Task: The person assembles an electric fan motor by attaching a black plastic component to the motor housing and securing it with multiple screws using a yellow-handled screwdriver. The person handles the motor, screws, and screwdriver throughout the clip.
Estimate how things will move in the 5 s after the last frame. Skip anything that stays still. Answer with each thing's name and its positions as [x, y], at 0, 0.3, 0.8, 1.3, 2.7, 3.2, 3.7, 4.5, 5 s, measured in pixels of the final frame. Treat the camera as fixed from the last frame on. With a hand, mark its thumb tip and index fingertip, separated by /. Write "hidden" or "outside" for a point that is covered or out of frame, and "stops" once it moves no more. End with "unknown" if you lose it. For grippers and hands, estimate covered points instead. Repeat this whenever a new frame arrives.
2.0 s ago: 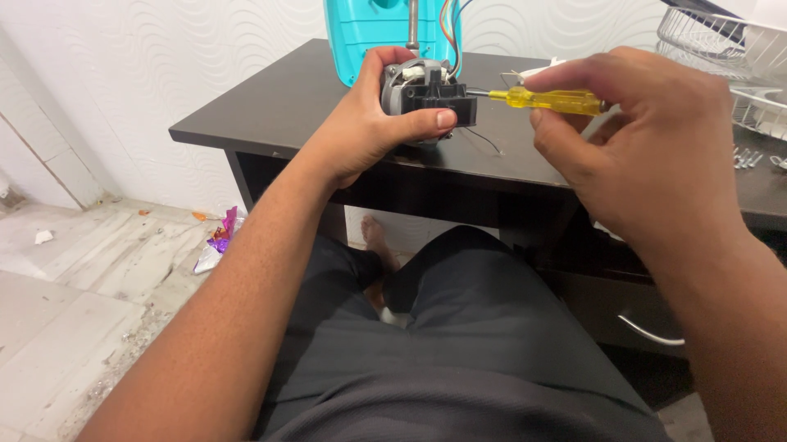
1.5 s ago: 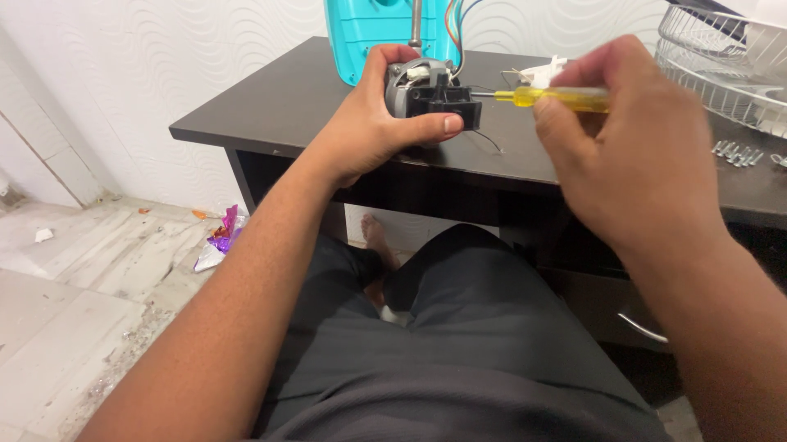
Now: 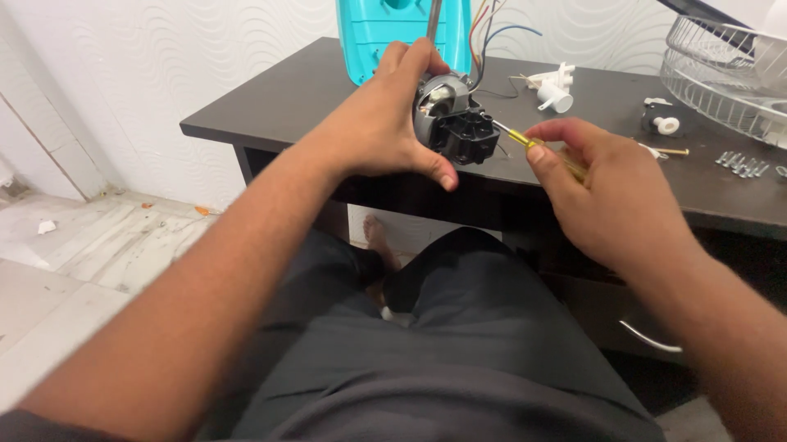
grey metal fan motor: [440, 104] [441, 107] [450, 117] [444, 121] [453, 122] [450, 127] [451, 126] [452, 125] [455, 119]
black plastic gearbox housing: [469, 135] [466, 141] [482, 141] [481, 146] [493, 146] [489, 150] [491, 150] [493, 151] [498, 144]
yellow-handled screwdriver: [541, 150] [522, 138] [543, 148] [544, 139] [570, 137] [566, 136] [560, 149] [576, 153] [569, 147]
left hand: [455, 186]/[441, 65] [439, 171]/[473, 62] [448, 163]/[479, 75] [431, 167]/[484, 84] [452, 169]/[494, 84] [454, 168]/[490, 89] [451, 168]/[491, 90] [450, 171]/[493, 91] [479, 183]/[492, 88]
right hand: [533, 148]/[536, 137] [530, 146]/[529, 131] [550, 131]/[523, 145] [557, 152]/[560, 140] [586, 118]/[585, 131] [581, 133]/[586, 145] [572, 140]/[574, 163] [550, 159]/[558, 153] [556, 162]/[557, 137]

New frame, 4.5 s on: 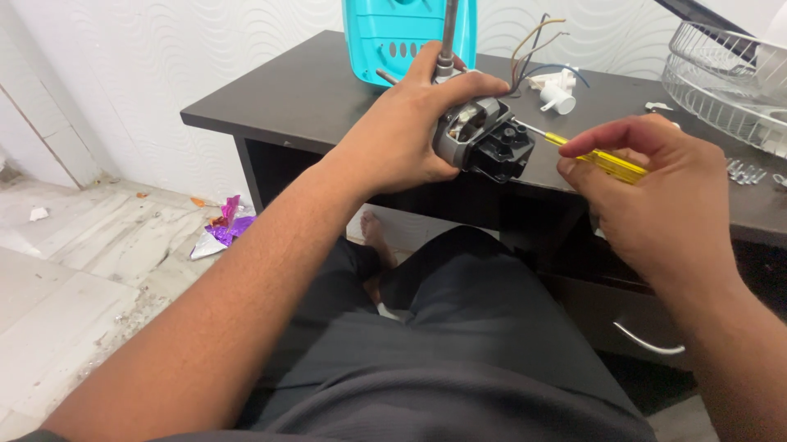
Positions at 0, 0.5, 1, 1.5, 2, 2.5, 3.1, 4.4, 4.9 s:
grey metal fan motor: [462, 124] [466, 118] [465, 116] [457, 107] [461, 106] [463, 103] [463, 100] [459, 102] [456, 99]
black plastic gearbox housing: [503, 151] [509, 144] [506, 143] [489, 142] [487, 141] [489, 136] stops
yellow-handled screwdriver: [588, 156] [581, 150] [587, 138] [597, 113] [570, 75] [546, 55] [522, 71] [511, 75] [512, 69]
small silver screw: [513, 120] [513, 120] [513, 120] hidden hidden hidden [495, 95] [494, 101] [502, 98]
left hand: [458, 171]/[506, 90] [488, 183]/[505, 87] [473, 168]/[503, 81] [456, 162]/[471, 43] [459, 159]/[480, 42] [462, 155]/[484, 35] [463, 153]/[482, 32] [460, 156]/[475, 46] [457, 156]/[473, 52]
right hand: [561, 162]/[569, 155] [566, 164]/[568, 139] [574, 146]/[584, 118] [598, 113]/[613, 101] [540, 85]/[566, 75] [556, 39]/[584, 59] [502, 103]/[511, 109] [501, 107]/[505, 107] [510, 98]/[504, 109]

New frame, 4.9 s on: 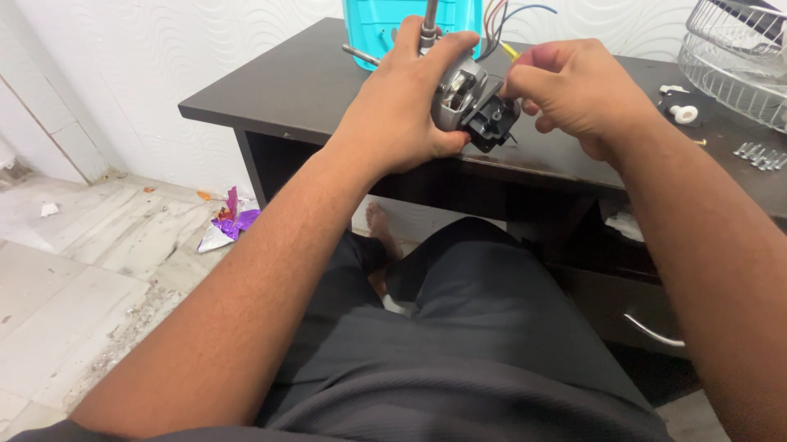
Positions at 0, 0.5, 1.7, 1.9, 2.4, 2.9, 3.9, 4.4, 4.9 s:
grey metal fan motor: [455, 86] [450, 82] [456, 64] [454, 66] stops
black plastic gearbox housing: [492, 122] [494, 109] [498, 114] [499, 115] [501, 108] [494, 108] stops
yellow-handled screwdriver: [513, 53] [532, 48] [555, 115] [557, 117] [627, 90] [774, 133] [739, 135] [768, 133] [759, 136]
small silver screw: [503, 83] [514, 84] [521, 95] [522, 99] [627, 138] [708, 168] [697, 158] [710, 161] [706, 157]
left hand: [457, 146]/[472, 36] [465, 140]/[472, 36] [476, 109]/[489, 88] [481, 106]/[486, 89] [480, 107]/[476, 96] [474, 104]/[470, 95] [464, 105]/[478, 88] stops
right hand: [511, 84]/[506, 96] [520, 78]/[516, 88] [530, 96]/[526, 102] [529, 98]/[525, 103] [591, 117]/[593, 100] [724, 160]/[727, 150] [707, 162]/[711, 155] [718, 157]/[721, 155] [716, 160]/[718, 159]

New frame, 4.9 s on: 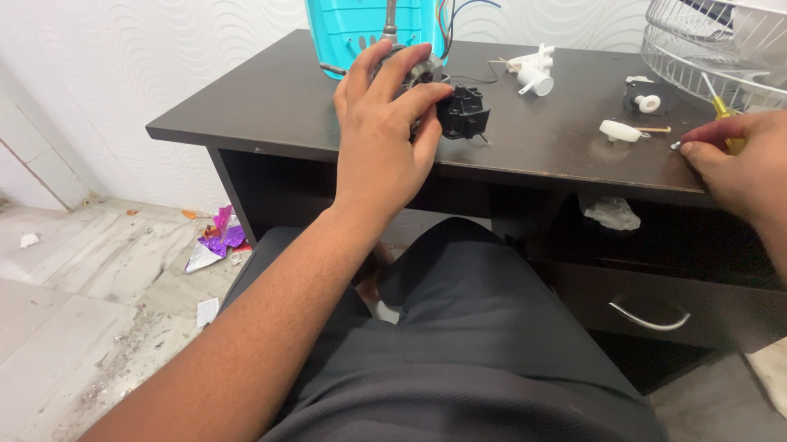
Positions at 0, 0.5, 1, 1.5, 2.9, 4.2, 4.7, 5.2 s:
grey metal fan motor: [413, 72] [410, 74] [405, 85] [404, 75] [398, 74] [399, 71] [397, 74] [387, 74]
black plastic gearbox housing: [462, 113] [460, 113] [454, 110] [446, 105] [443, 98] [440, 94] [432, 97] [426, 99]
yellow-handled screwdriver: [726, 120] [698, 107] [503, 94] [490, 88] [527, 84] [532, 144] stops
small silver screw: hidden hidden hidden hidden hidden [732, 142] [632, 119] [454, 80]
left hand: [430, 112]/[445, 96] [428, 113]/[443, 95] [422, 121]/[391, 46] [421, 107]/[381, 34] [414, 105]/[384, 36] [412, 108]/[382, 36] [403, 106]/[385, 37] [392, 108]/[382, 42]
right hand: [688, 146]/[690, 145] [651, 129]/[658, 128] [447, 137]/[479, 102] [438, 128]/[467, 100] [487, 108]/[508, 94] [738, 147]/[743, 142] [743, 112]/[755, 105] [465, 75]/[460, 70]

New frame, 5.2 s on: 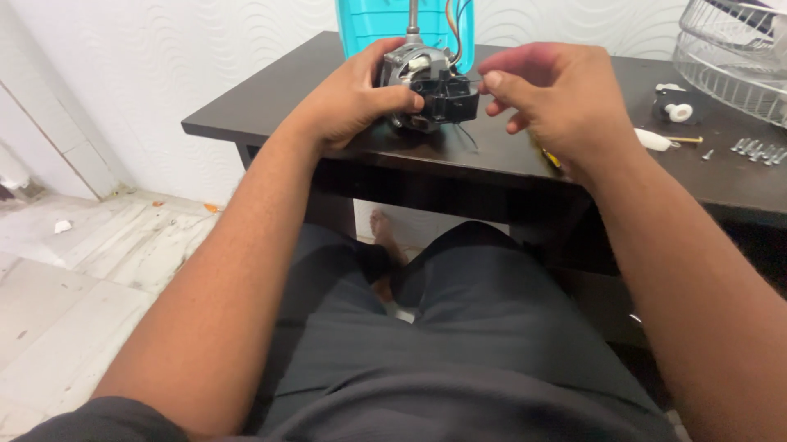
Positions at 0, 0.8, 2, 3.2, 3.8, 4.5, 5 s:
left hand: [414, 106]/[408, 43] [418, 109]/[406, 41] [423, 122]/[410, 23] stops
right hand: [488, 76]/[483, 72] [477, 83]/[475, 80] [475, 89]/[479, 87] [476, 85]/[463, 81] [476, 84]/[468, 79] [474, 88]/[471, 79] [474, 91]/[472, 84]

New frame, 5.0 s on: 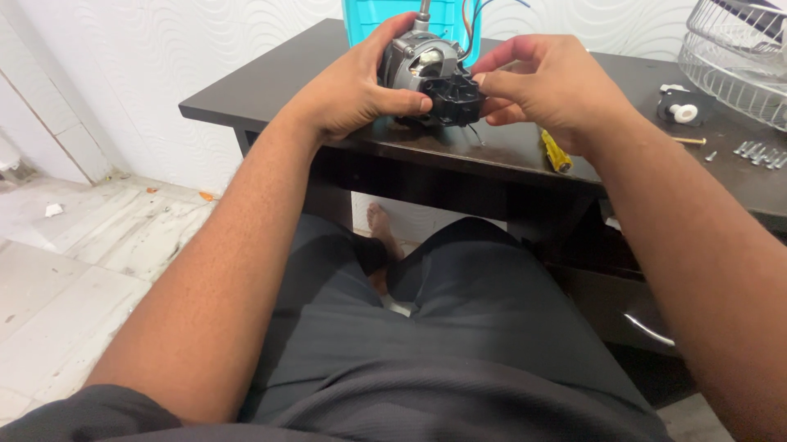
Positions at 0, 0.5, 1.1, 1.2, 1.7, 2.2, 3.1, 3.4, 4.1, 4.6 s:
right hand: [481, 85]/[479, 78] [483, 81]/[475, 75] [479, 87]/[465, 77] [480, 86]/[464, 76] [476, 89]/[479, 87] [478, 91]/[475, 82] [479, 82]/[472, 69] [474, 79]/[465, 74] [470, 79]/[459, 71] [512, 125]/[557, 106]

